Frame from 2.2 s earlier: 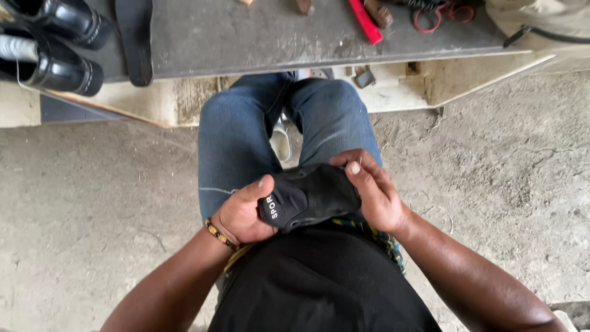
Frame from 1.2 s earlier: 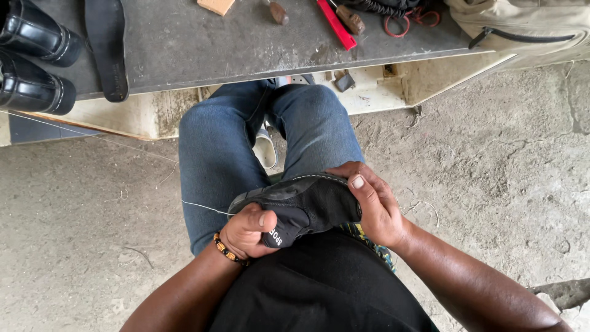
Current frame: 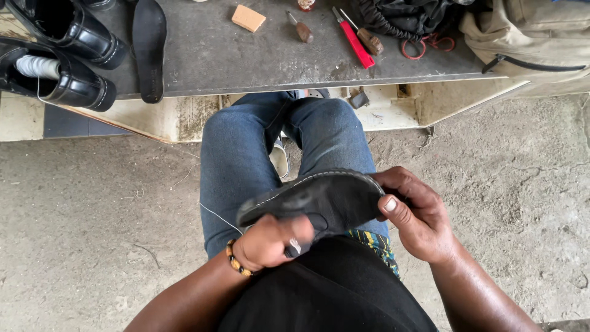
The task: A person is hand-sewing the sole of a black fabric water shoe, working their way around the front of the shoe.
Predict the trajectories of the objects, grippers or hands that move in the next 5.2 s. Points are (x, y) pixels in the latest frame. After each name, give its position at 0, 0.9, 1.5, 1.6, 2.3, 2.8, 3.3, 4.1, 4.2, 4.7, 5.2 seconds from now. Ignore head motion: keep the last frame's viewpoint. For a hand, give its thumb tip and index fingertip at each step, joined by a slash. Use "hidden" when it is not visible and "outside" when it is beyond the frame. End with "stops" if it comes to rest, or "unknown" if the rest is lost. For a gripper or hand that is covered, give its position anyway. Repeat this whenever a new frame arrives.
black fabric water shoe: (313, 205) (314, 184) (318, 173) (319, 173) (318, 190) (318, 182) (320, 179) (319, 184) (318, 183) (320, 182) (323, 176)
red-handled stitching awl: hidden (355, 171) (385, 162) (396, 169) (380, 165) (368, 163) (368, 162) (358, 154) (356, 153) (352, 157) (365, 160)
white sewing thread: (219, 217) (358, 189) (358, 150) (362, 153) (360, 154) stops
left hand: (327, 246)/(342, 214) (290, 197)/(327, 163) (311, 162)/(322, 147) (312, 163)/(321, 148) (359, 162)/(335, 148) (338, 164)/(326, 151) (339, 165)/(326, 153) (339, 170)/(327, 154) (338, 170)/(326, 155) (338, 170)/(329, 156) (341, 166)/(331, 150)
right hand: (384, 201)/(369, 196) (338, 135)/(326, 141) (368, 170)/(366, 173) (381, 174)/(379, 179) (391, 170)/(385, 161) (364, 168)/(356, 153) (364, 167)/(355, 154) (365, 160)/(355, 155) (364, 159)/(356, 158) (359, 163)/(364, 166) (360, 169)/(363, 160)

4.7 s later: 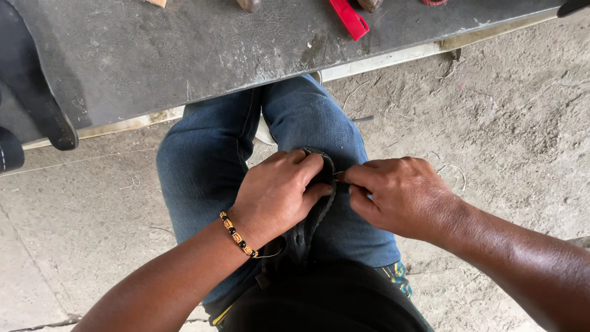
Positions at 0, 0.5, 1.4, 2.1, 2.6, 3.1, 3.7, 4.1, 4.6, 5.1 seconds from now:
black fabric water shoe: (306, 219) (307, 221) (309, 227) (307, 206) (311, 205) (305, 208) (310, 214) (318, 203) (316, 210) (314, 210)
red-handled stitching awl: (343, 181) (362, 184) (377, 201) (376, 197) (376, 201) (376, 196) (373, 202) (377, 193) stops
white sewing thread: (339, 172) (339, 172) (339, 172) (264, 330) (292, 252) (199, 300) (288, 237) (309, 228) (308, 249) (308, 250)
left hand: (328, 197)/(314, 180) (330, 201)/(313, 182) (266, 240)/(259, 211) outside (291, 287)/(283, 299) outside (281, 277)/(291, 236) (304, 229)/(307, 263) (307, 250)/(305, 277) (306, 256)/(303, 275)
right hand: (353, 192)/(360, 192) (355, 198)/(359, 185) (372, 220)/(373, 205) (372, 213)/(374, 198) (368, 217)/(375, 208) (369, 213)/(373, 201) (369, 219)/(373, 207) (371, 205)/(375, 194) (364, 214)/(386, 209) (362, 210)/(391, 206)

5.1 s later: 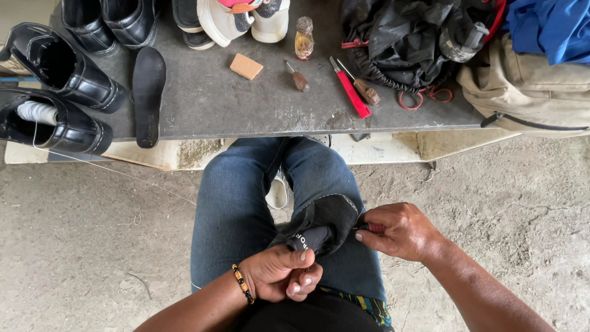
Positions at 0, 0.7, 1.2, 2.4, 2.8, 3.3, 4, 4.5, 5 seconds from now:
black fabric water shoe: (320, 227) (314, 224) (312, 225) (307, 225) (309, 224) (308, 222) (312, 221) (304, 227) (308, 226)
red-handled stitching awl: (369, 227) (360, 210) (367, 217) (371, 233) (370, 222) (367, 219) (382, 206) (360, 212) (370, 212)
white sewing thread: (307, 269) (283, 243) (292, 253) (354, 209) (356, 207) (354, 206) (358, 201) (212, 222) (257, 225)
left hand: (310, 258)/(302, 283) (273, 261)/(280, 249) (281, 264)/(287, 260) (282, 251)/(272, 270) (286, 252)/(265, 271) (280, 250)/(283, 251) (285, 253)/(288, 253) (124, 233)/(138, 224) (246, 244)/(245, 221)
right hand: (357, 238)/(380, 237) (360, 224)/(371, 227) (350, 218)/(373, 226) (368, 245)/(360, 241) (364, 229)/(359, 221) (360, 226)/(355, 222) (367, 209)/(373, 204) (337, 218)/(361, 207) (369, 220)/(364, 209)

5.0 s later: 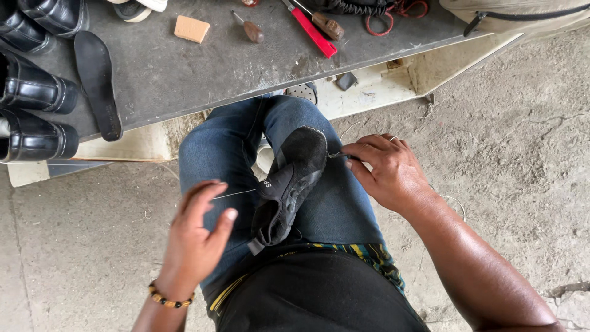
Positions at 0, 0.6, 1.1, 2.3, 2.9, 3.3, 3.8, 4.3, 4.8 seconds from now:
red-handled stitching awl: (350, 158) (381, 176) (382, 158) (409, 152) (384, 146) (334, 155) (332, 160) (338, 157) (406, 160)
white sewing thread: (232, 194) (352, 154) (349, 145) (340, 149) (335, 148) (207, 205) (229, 207) (230, 212) (344, 165)
left hand: (228, 214)/(221, 192) (269, 221)/(258, 189) (268, 215)/(264, 184) (261, 221)/(267, 193) (260, 222)/(268, 194) (259, 225)/(270, 194) (208, 216)/(182, 234) (197, 223)/(172, 243) (260, 181)/(253, 156)
right hand: (350, 165)/(344, 155) (380, 173)/(368, 170) (392, 173)/(380, 181) (393, 152)/(396, 133) (402, 132)/(396, 154) (311, 171)/(346, 166) (313, 168)/(341, 168) (317, 168)/(341, 170) (390, 160)/(390, 160)

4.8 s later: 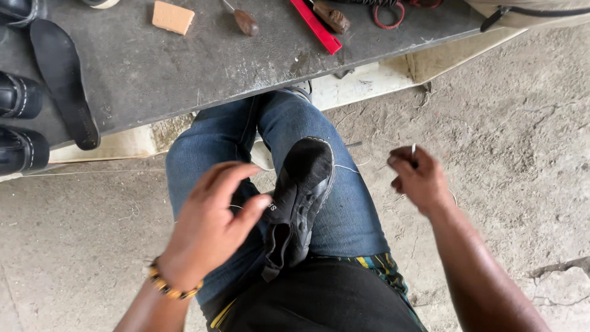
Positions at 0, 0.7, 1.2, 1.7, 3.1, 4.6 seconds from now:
black fabric water shoe: (298, 203) (290, 210) (293, 204) (270, 198) (281, 191) (282, 190)
red-handled stitching awl: (412, 163) (351, 178) (320, 154) (291, 148) (318, 143) (323, 140)
white sewing thread: (347, 168) (197, 218) (199, 215) (180, 217) (189, 211) (190, 207)
left hand: (263, 202)/(253, 172) (289, 240)/(289, 184) (293, 244)/(280, 197) (263, 226)/(255, 182) (278, 218)/(267, 181) (279, 216)/(210, 170)
right hand: (395, 164)/(395, 162) (344, 186)/(337, 171) (309, 175)/(308, 143) (281, 169)/(289, 136) (303, 160)/(314, 140) (306, 154)/(316, 140)

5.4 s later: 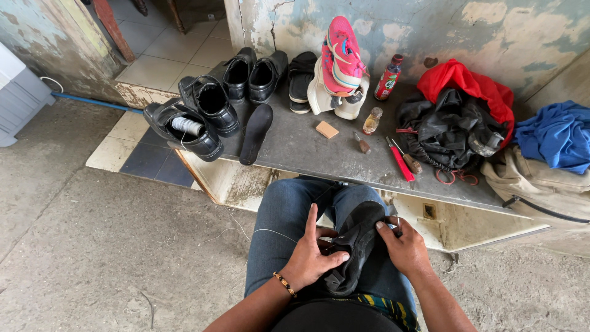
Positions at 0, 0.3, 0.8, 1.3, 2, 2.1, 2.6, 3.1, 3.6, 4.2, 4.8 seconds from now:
left hand: (347, 261)/(313, 210) (346, 262)/(322, 213) (342, 264)/(333, 225) (343, 265)/(339, 236) (344, 265)/(342, 239) (343, 264)/(341, 239) (342, 264)/(340, 239) (341, 265)/(341, 239) (342, 264)/(340, 239) (342, 263)/(342, 239) (352, 256)/(357, 229)

